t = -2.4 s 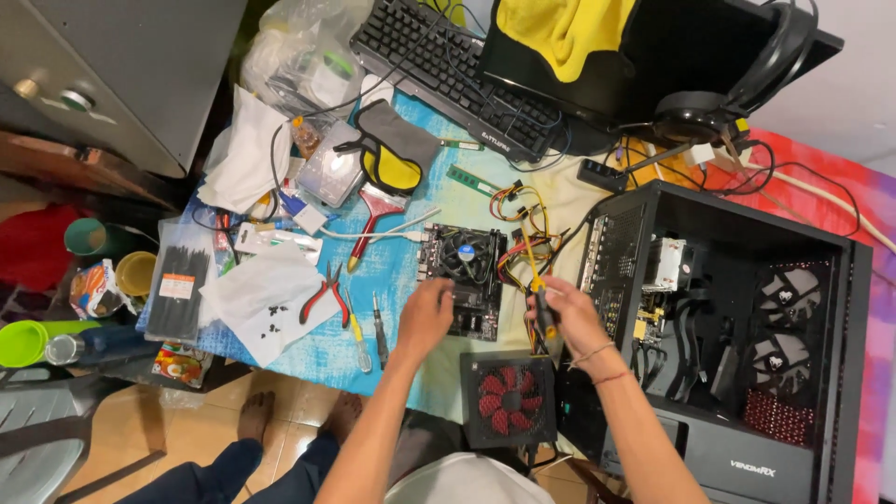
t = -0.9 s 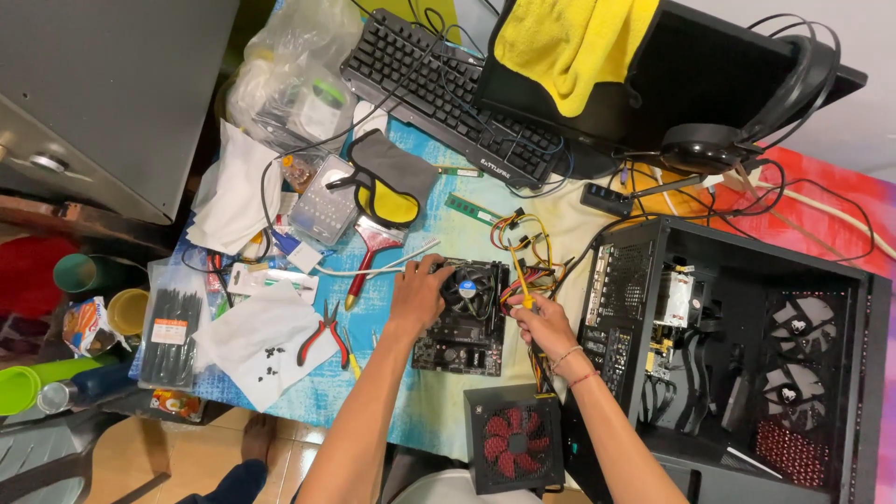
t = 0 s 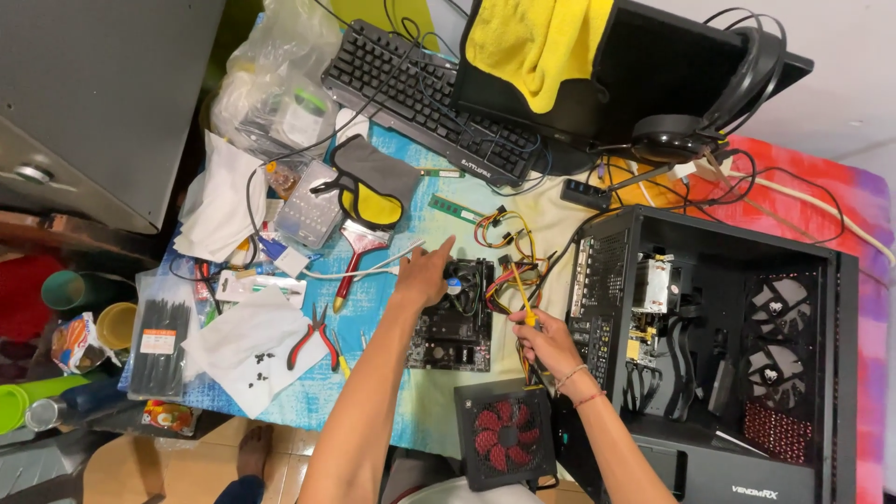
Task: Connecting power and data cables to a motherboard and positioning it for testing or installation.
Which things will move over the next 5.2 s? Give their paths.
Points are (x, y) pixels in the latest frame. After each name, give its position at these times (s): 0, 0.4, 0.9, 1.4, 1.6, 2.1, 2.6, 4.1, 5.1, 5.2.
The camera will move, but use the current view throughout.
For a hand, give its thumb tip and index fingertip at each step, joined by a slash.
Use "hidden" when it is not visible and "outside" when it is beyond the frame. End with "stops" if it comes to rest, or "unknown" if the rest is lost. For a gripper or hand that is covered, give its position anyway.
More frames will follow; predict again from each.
yellow and black screwdriver: (529, 316) (533, 321) (529, 339) (513, 397) (501, 405) (400, 364) (380, 370) stops
black power cord: (546, 484) (546, 484) (546, 484) (546, 484) (546, 484) (546, 484) (533, 478) (523, 469) (554, 415) (596, 379)
left hand: (439, 283)/(451, 239) (441, 277)/(463, 246) (461, 328)/(462, 282) (485, 460)/(466, 410) (477, 460)/(454, 418) (418, 436)/(393, 397) outside/(518, 419) (501, 463)/(510, 401) (503, 489)/(521, 411) (518, 503)/(533, 432)
right hand: (516, 329)/(511, 319) (520, 332)/(516, 323) (523, 359)/(516, 351) (510, 441)/(502, 424) (501, 463)/(494, 433) (432, 459)/(421, 429) outside (517, 479)/(522, 497) (556, 463)/(551, 459) (596, 434)/(587, 432)

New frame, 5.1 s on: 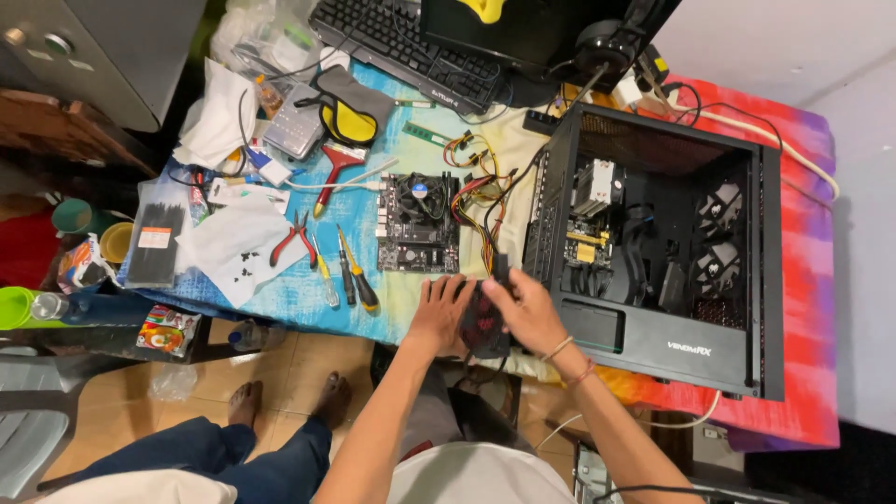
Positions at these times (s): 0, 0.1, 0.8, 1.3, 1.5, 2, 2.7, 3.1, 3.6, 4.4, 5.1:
black power cord: (501, 272) (534, 227) (568, 253) (532, 216) (496, 222) (521, 224) (504, 255) stops
left hand: (460, 353)/(477, 282) (472, 359)/(487, 300) (483, 213)/(473, 206) (474, 210)/(479, 191) (466, 218)/(472, 210) (463, 226)/(468, 218) (473, 218)/(477, 208) (477, 216)/(483, 202) (443, 201)/(450, 192) (419, 209)/(406, 160) (413, 215)/(414, 159)
right hand: (493, 285)/(492, 290) (520, 240)/(516, 247) (532, 239)/(550, 234) (538, 196)/(529, 190) (490, 227)/(493, 215) (480, 246)/(513, 234) (489, 217)/(500, 208) (488, 184)/(503, 192) (505, 180)/(524, 174) (458, 183)/(459, 176) (454, 190)/(457, 170)

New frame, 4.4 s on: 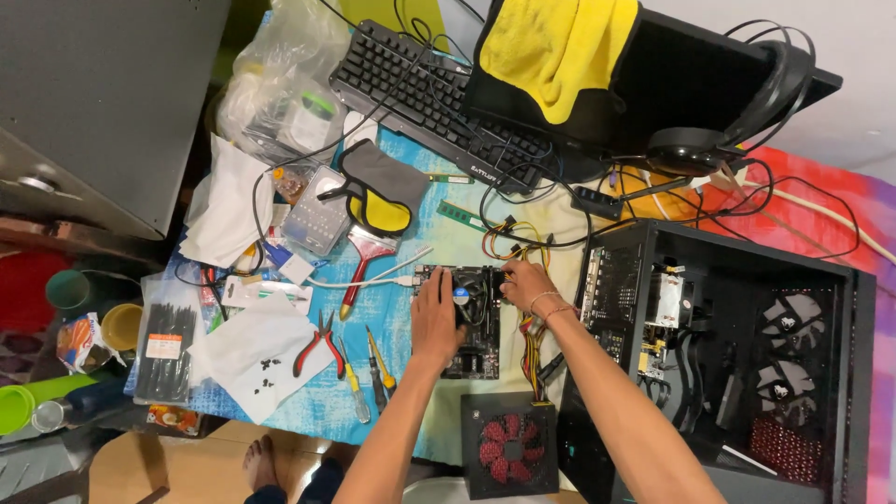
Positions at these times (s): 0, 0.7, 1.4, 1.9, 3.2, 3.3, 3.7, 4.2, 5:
multicolored power supply cable bundle: (526, 287) (522, 283) (525, 276) (524, 304) (547, 327) (548, 332) (547, 337) (543, 354) (568, 336)
left hand: (461, 327)/(448, 272) (453, 328)/(456, 267) (453, 327)/(458, 266) (491, 323)/(501, 280) (530, 333)/(534, 322) (537, 335)/(535, 330) (542, 347)/(536, 346) (539, 393)/(521, 373) (573, 314)/(571, 305)
right hand: (502, 287)/(501, 272) (500, 300)/(502, 272) (501, 298)/(499, 283) (520, 297)/(515, 282) (540, 376)/(541, 373) (537, 390)/(541, 390) (558, 354)/(555, 346) (545, 349)/(555, 340) (580, 385)/(567, 394)

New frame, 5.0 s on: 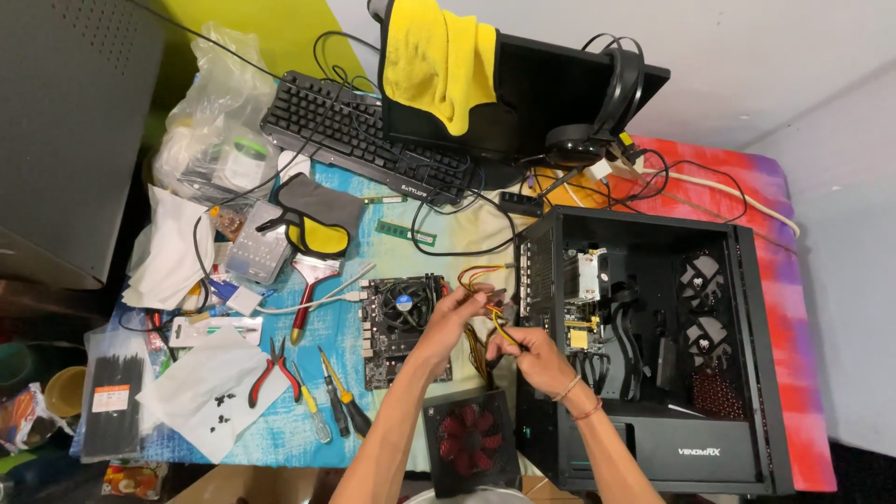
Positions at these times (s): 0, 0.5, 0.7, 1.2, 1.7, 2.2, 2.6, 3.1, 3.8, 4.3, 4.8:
multicolored power supply cable bundle: (489, 308) (484, 302) (489, 295) (515, 292) (504, 293) (491, 286) (486, 304) (492, 320) (480, 342) (492, 317) (493, 301)
left hand: (490, 287)/(493, 283) (466, 285)/(469, 283) (470, 278)/(467, 270) (492, 311)/(488, 316) (469, 271)/(465, 285) (480, 273)/(482, 311) (518, 337)/(495, 376) (484, 329)/(499, 333) (434, 306)/(437, 296) (451, 303)/(444, 294) (433, 312)/(425, 300)
right hand: (509, 352)/(496, 360) (527, 291)/(511, 304) (531, 283)/(516, 289) (547, 279)/(539, 277) (529, 288)/(525, 282) (510, 299)/(521, 280) (562, 278)/(508, 273) (515, 324)/(499, 318) (506, 379)/(494, 367) (538, 304)/(533, 295) (524, 274)/(524, 264)

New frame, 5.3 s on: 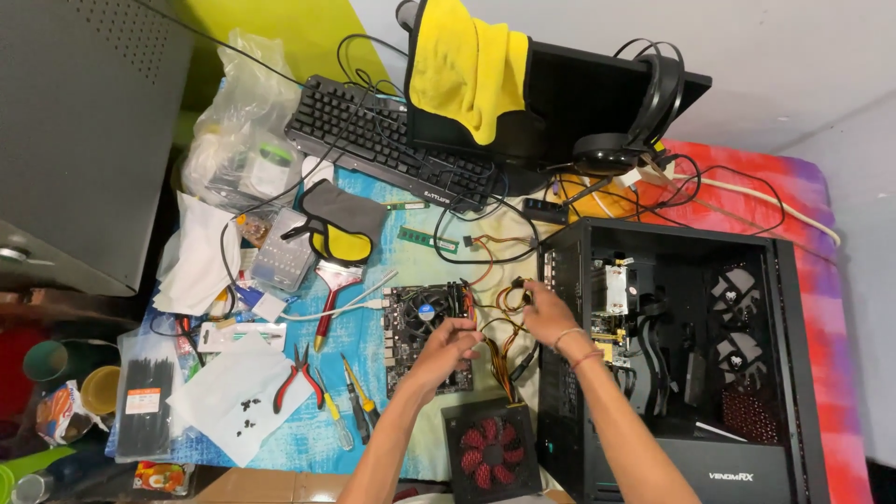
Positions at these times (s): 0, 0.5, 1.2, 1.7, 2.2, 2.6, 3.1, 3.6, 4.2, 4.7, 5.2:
multicolored power supply cable bundle: (504, 311) (498, 307) (511, 307) (494, 301) (490, 302) (499, 275) (476, 264) stops
left hand: (477, 341)/(474, 330) (472, 338)/(473, 329) (541, 278)/(532, 267) (487, 247)/(494, 243) (485, 292)/(478, 252) (493, 273)/(487, 235) (381, 312)/(372, 287) (375, 325)/(368, 295) (391, 330)/(385, 301) stops
right hand: (526, 308)/(523, 285) (511, 286)/(528, 284) (518, 308)/(519, 291) (515, 316)/(522, 287) (514, 298)/(523, 303) (527, 220)/(536, 218) (402, 280)/(401, 278) (405, 287)/(407, 289) (406, 281)/(409, 282) (403, 287)/(406, 287) (404, 290)/(408, 287)

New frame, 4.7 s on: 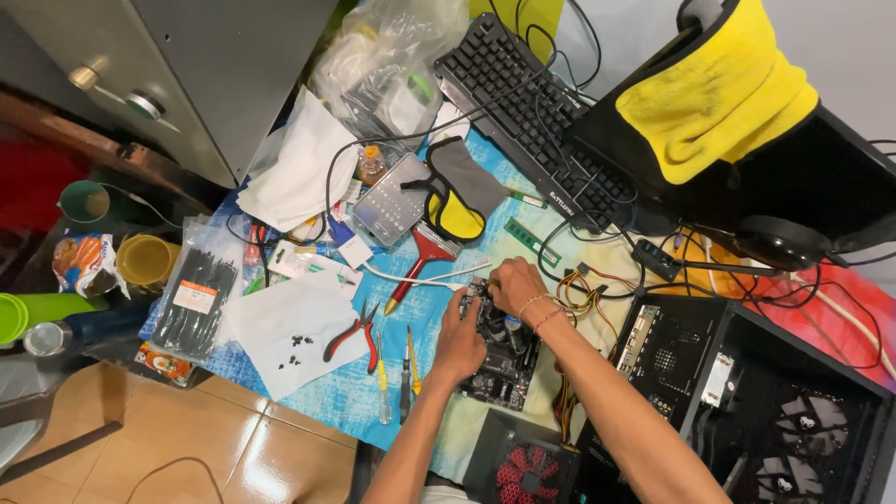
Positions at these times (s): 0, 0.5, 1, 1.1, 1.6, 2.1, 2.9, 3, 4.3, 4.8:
multicolored power supply cable bundle: (578, 297) (578, 296) (577, 296) (577, 296) (577, 297) (577, 296) (577, 296) (576, 297) (595, 326) (604, 358)
motherboard with CPU fan: (498, 347) (498, 347) (499, 347) (499, 348) (498, 349) (498, 349) (499, 348) (499, 349) (512, 364) (524, 377)
left hand: (475, 337)/(477, 299) (479, 337)/(478, 300) (480, 337)/(477, 300) (480, 337)/(477, 300) (480, 338)/(478, 301) (480, 338)/(476, 301) (480, 334)/(463, 294) (480, 332)/(460, 292) (518, 356)/(518, 352) (539, 466)/(535, 428)
right hand: (494, 286)/(495, 286) (493, 290)/(496, 288) (491, 292)/(493, 290) (492, 292)/(495, 292) (490, 292)/(494, 294) (493, 290)/(491, 290) (491, 288)/(495, 288) (490, 288)/(495, 287) (555, 349)/(556, 327) (570, 418)/(564, 395)

